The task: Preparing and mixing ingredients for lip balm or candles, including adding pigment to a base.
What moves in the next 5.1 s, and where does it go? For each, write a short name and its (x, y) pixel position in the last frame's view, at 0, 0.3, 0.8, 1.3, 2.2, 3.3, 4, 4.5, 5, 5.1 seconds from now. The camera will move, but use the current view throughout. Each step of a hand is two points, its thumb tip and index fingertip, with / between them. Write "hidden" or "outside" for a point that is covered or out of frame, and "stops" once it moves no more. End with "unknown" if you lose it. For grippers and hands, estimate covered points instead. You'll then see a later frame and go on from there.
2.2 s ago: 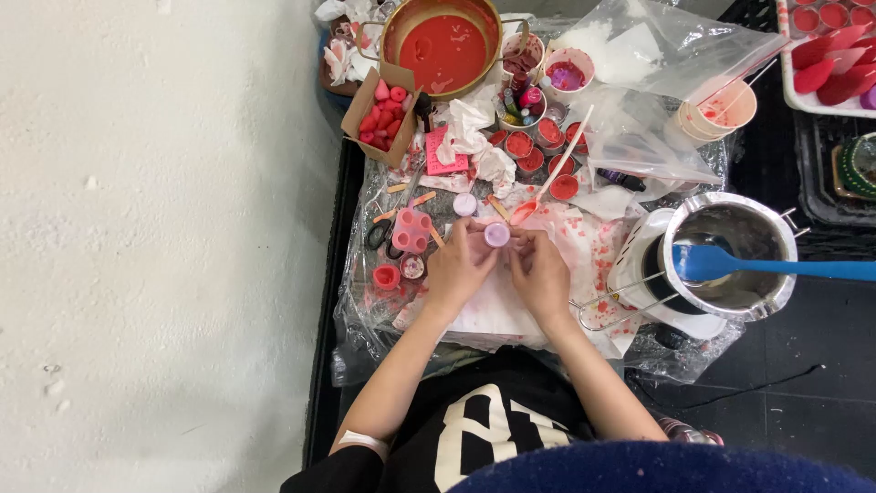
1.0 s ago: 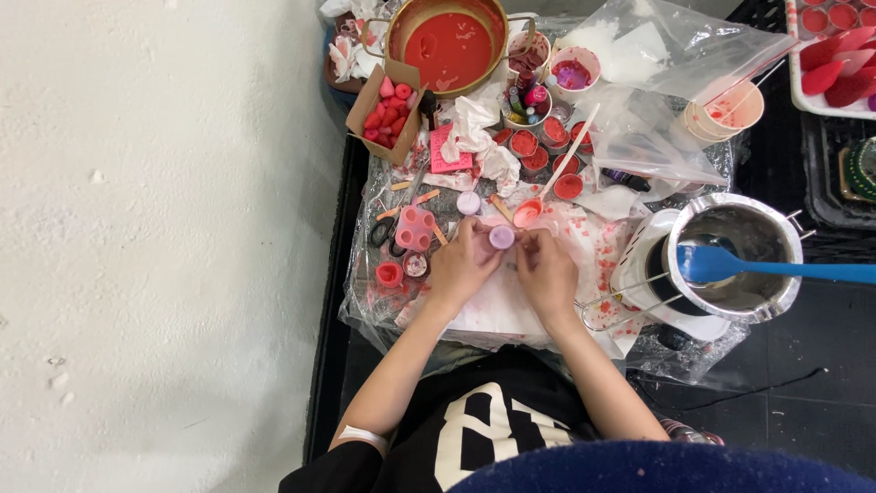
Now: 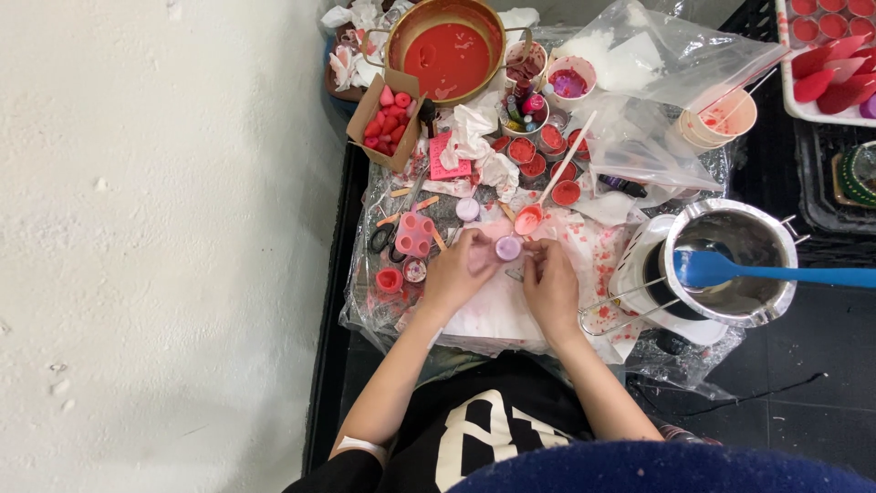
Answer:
small purple balm jar: (508, 248) (507, 249) (507, 249) (508, 250) (506, 247) (501, 194) (494, 203) (497, 217) (505, 239) (504, 241)
small pale lilac jar: (468, 210) (468, 210) (468, 210) (448, 210) stops
left hand: (499, 265)/(481, 240) (472, 225)/(457, 201) (467, 227)/(463, 185) (450, 228)/(441, 179) (510, 260)/(496, 237) (506, 217)/(488, 183) (499, 223)/(483, 191) (503, 236)/(488, 205) (510, 257)/(497, 228) (508, 259)/(495, 230)
right hand: (528, 259)/(532, 247) (527, 259)/(532, 247) (525, 260)/(531, 247) (524, 261)/(531, 250) (527, 262)/(533, 249) (521, 227)/(497, 210) (530, 228)/(501, 207) (534, 230)/(504, 212) (545, 233)/(536, 212) (542, 235)/(537, 213)

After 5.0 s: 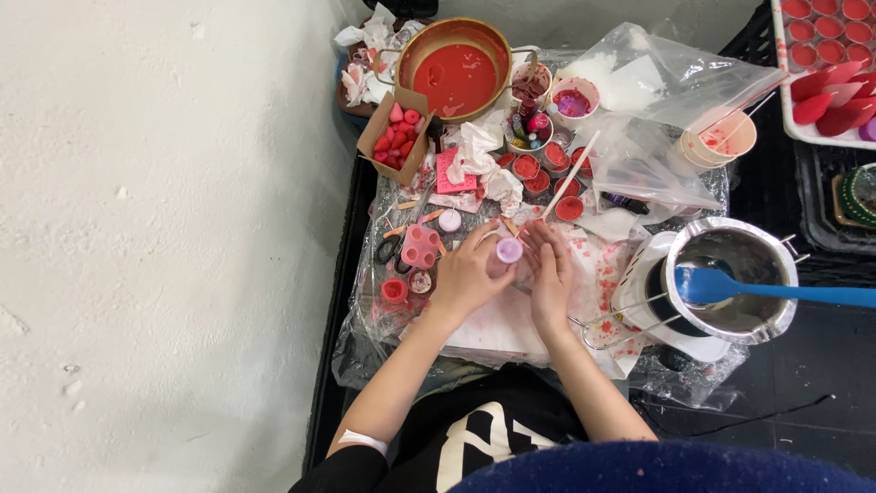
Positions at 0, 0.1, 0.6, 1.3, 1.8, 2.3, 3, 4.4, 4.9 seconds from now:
small purple balm jar: (508, 249) (506, 252) (494, 250) (484, 252) (478, 251) (480, 251) (477, 224) (490, 216) (487, 215)
left hand: (512, 267)/(500, 239) (510, 269)/(498, 240) (499, 265)/(485, 240) (490, 263)/(466, 227) (479, 269)/(457, 231) (482, 267)/(459, 235) (484, 236)/(456, 219) (509, 301)/(506, 293) (506, 302)/(501, 293)
right hand: (547, 244)/(538, 223) (544, 247)/(540, 224) (530, 255)/(530, 228) (509, 268)/(507, 247) (503, 270)/(499, 248) (503, 271)/(500, 248) (504, 270)/(503, 246) (484, 237)/(506, 201) (486, 229)/(508, 197)

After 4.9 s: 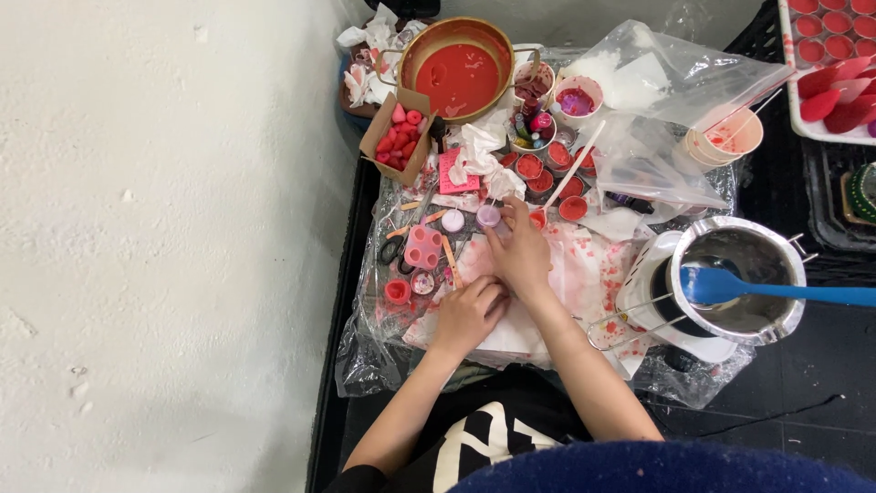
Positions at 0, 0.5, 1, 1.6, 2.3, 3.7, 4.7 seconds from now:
small purple balm jar: (489, 215) (501, 209) (504, 219) (503, 213) (504, 219) (481, 238) (482, 230)
left hand: (508, 302)/(502, 293) (490, 279)/(481, 253) (481, 222)/(508, 226) (484, 214)/(512, 214) (483, 237)/(502, 237) (487, 279)/(469, 252) (516, 316)/(516, 307)
right hand: (487, 229)/(509, 197) (503, 223)/(528, 193) (509, 236)/(527, 194) (505, 236)/(533, 187) (500, 238)/(531, 190) (490, 258)/(496, 218) (543, 267)/(538, 244)

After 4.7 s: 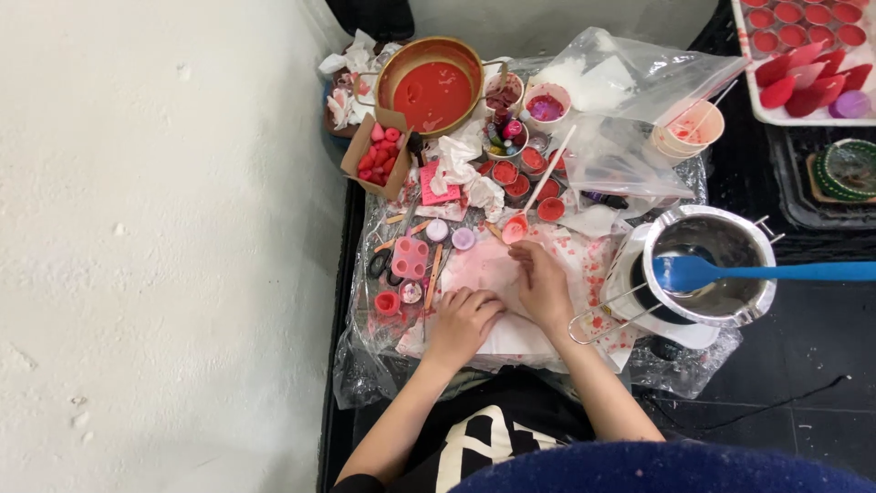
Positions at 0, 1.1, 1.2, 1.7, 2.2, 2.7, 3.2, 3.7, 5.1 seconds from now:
blue silicone spatula: (766, 273) (766, 273) (766, 273) (766, 273) (766, 273) (766, 273) (806, 308) (812, 302) (774, 292)
wooden craft stick: (498, 234) (529, 248) stops
left hand: (500, 318)/(500, 308) (455, 301)/(445, 305) (480, 300)/(472, 288) (626, 336)/(609, 269) (594, 303)/(604, 255) (586, 284)/(601, 243) (577, 287)/(592, 249) (578, 265)/(592, 228) (502, 239)/(505, 227)
right hand: (523, 268)/(516, 245) (529, 269)/(533, 258) (528, 266)/(534, 261) (531, 307)/(544, 257) (558, 319)/(563, 300) (632, 338)/(636, 324) (850, 319)/(844, 302) (872, 304)/(871, 303) (775, 287)/(791, 303)

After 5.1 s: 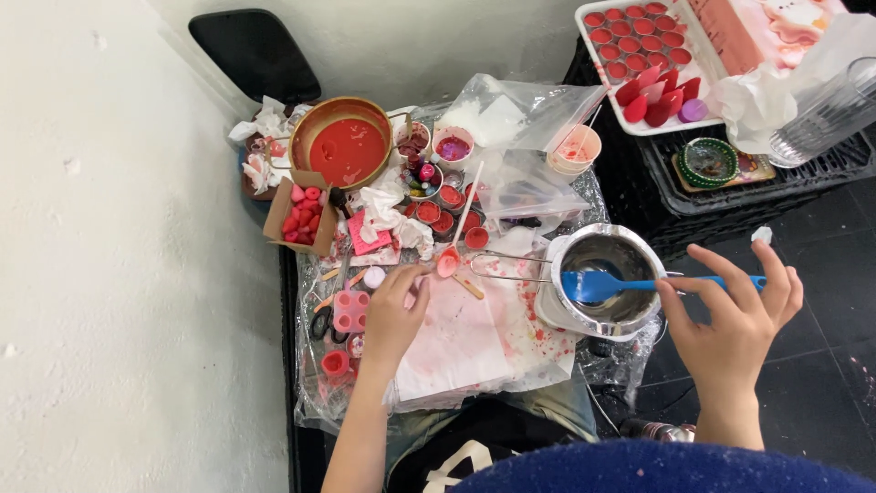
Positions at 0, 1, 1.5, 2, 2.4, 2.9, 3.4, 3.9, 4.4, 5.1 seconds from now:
long white spoon stained red: (465, 212) (466, 193) (636, 151) (592, 129) (560, 82) (565, 4) (647, 121) (827, 219) (779, 237) (677, 219)
zip bag of white wax pellets: (520, 115) (520, 115) (520, 115) (518, 128) (513, 83) (502, 20) (541, 147) (538, 161) (539, 171) (560, 190)
blue silicone spatula: (661, 285) (663, 267) stops
left hand: (425, 283)/(427, 271) (434, 246)/(428, 242) (535, 208)/(524, 195) (487, 150)/(477, 149) (466, 139)/(457, 129) (440, 116)/(429, 109) (469, 176)/(470, 173) (464, 166)/(459, 147) (461, 175)/(461, 166) (473, 189)/(477, 169)
right hand: (661, 281)/(676, 293) (566, 289)/(558, 256) (642, 123)/(629, 141) (569, 131)/(579, 147) (541, 57)/(546, 73) outside (609, 129)/(610, 143) (872, 208)/(822, 191) (784, 218)/(787, 222) (680, 218)/(682, 205)

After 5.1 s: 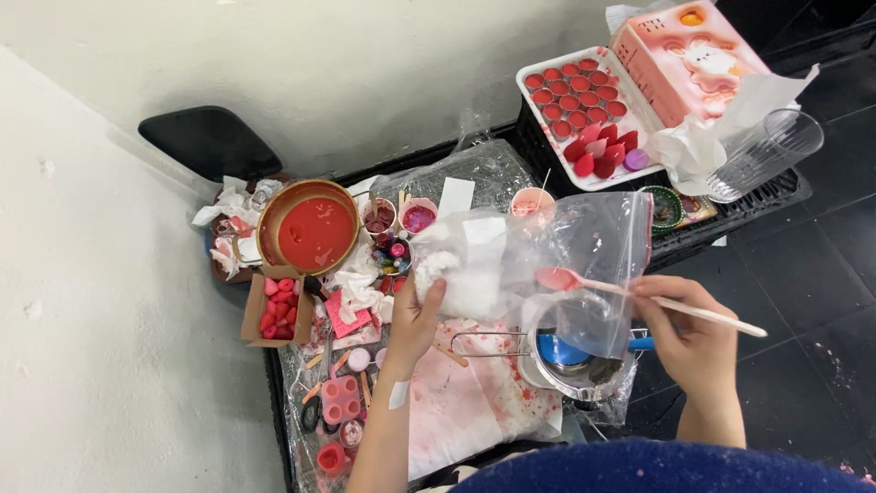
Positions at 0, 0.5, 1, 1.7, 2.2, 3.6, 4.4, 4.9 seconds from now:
long white spoon stained red: (643, 296) (623, 288) (602, 296) (581, 306) (645, 303) (737, 346) (710, 353) (708, 351)
zip bag of white wax pellets: (527, 267) (523, 269) (519, 288) (519, 304) (523, 308) (499, 307) (466, 283) (462, 283)
left hand: (441, 281)/(441, 257) (463, 296)/(448, 267) (462, 291)/(454, 268) (468, 292)/(460, 263) (453, 291)/(445, 261) (440, 290)/(435, 256) (394, 280)/(394, 265) (392, 281)/(387, 262)
right hand: (646, 298)/(646, 286) (660, 289)/(640, 287) (635, 292)/(615, 302) (611, 292)/(589, 299) (692, 296)/(667, 301) (799, 339)/(752, 351) (747, 351)/(722, 349) (755, 350)/(725, 350)

